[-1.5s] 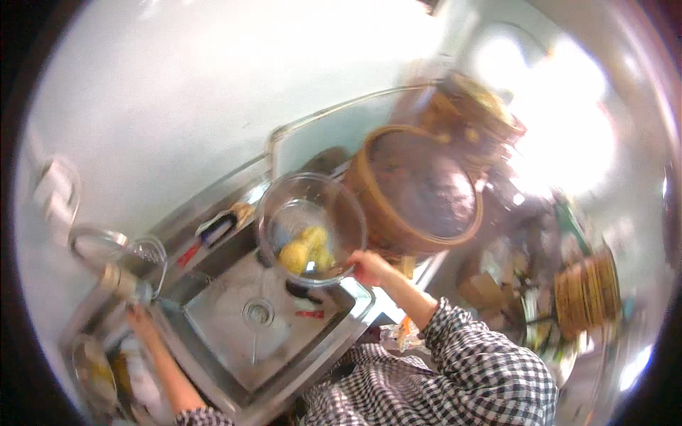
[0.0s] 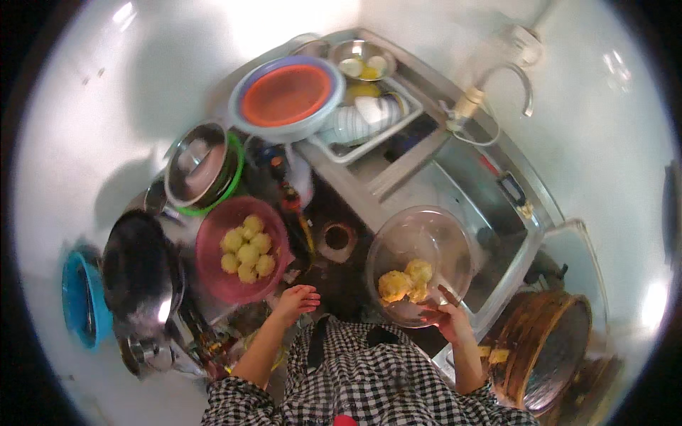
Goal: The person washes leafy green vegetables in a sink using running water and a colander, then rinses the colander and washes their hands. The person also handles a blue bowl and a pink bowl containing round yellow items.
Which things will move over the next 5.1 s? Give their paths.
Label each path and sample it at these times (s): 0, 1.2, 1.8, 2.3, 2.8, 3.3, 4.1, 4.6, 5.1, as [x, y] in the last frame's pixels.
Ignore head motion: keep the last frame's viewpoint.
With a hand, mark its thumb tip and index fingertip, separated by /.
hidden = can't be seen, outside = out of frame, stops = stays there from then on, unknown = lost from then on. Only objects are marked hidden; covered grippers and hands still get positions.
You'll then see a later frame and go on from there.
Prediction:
translucent brown bowl with yellow balls: [420, 266] [314, 245] [236, 400] outside outside outside hidden [108, 425] [99, 393]
pink bowl with pale yellow balls: [242, 250] [272, 345] outside outside outside outside outside outside outside
left hand: [307, 286]/[313, 289] [301, 381]/[289, 375] outside outside outside outside outside outside outside
right hand: [443, 307]/[440, 287] [359, 252]/[341, 243] [249, 383]/[251, 384] outside outside outside outside outside [106, 400]/[106, 393]

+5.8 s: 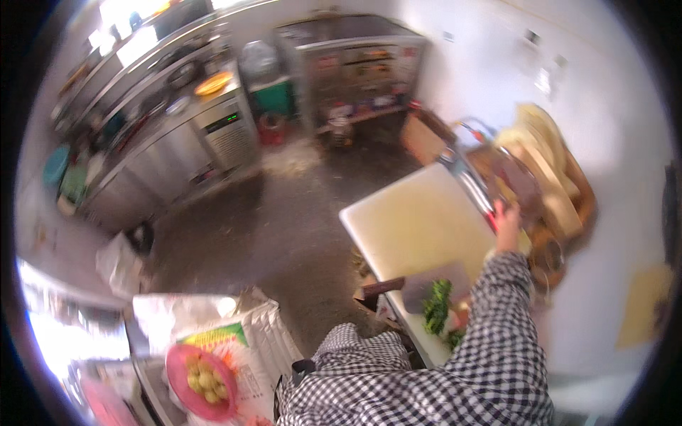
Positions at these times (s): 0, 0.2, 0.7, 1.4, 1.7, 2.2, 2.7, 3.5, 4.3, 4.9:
translucent brown bowl with yellow balls: [514, 190] [503, 179] hidden hidden hidden hidden hidden hidden hidden hidden
left hand: [251, 401]/[255, 403] [267, 411]/[271, 411] outside outside outside outside outside outside outside outside
right hand: [497, 204]/[513, 201] [498, 184]/[489, 182] [237, 233]/[236, 240] outside outside outside outside outside outside outside

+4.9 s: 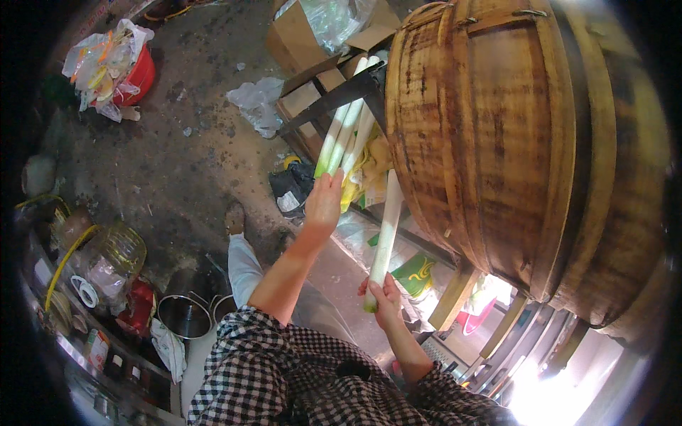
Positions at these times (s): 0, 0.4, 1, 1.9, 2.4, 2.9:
thick white leek stalk: [386, 240] [385, 239] [387, 241] [89, 194] hidden hidden
medium leek stalk with green end: [340, 119] [340, 119] [328, 100] [131, 354] hidden hidden
left hand: [337, 189]/[339, 172] [343, 189]/[345, 168] [322, 156]/[309, 153] [102, 354]/[95, 337] unknown
right hand: [371, 282]/[370, 276] [371, 284]/[369, 277] [372, 286]/[372, 276] [182, 316]/[177, 277] unknown

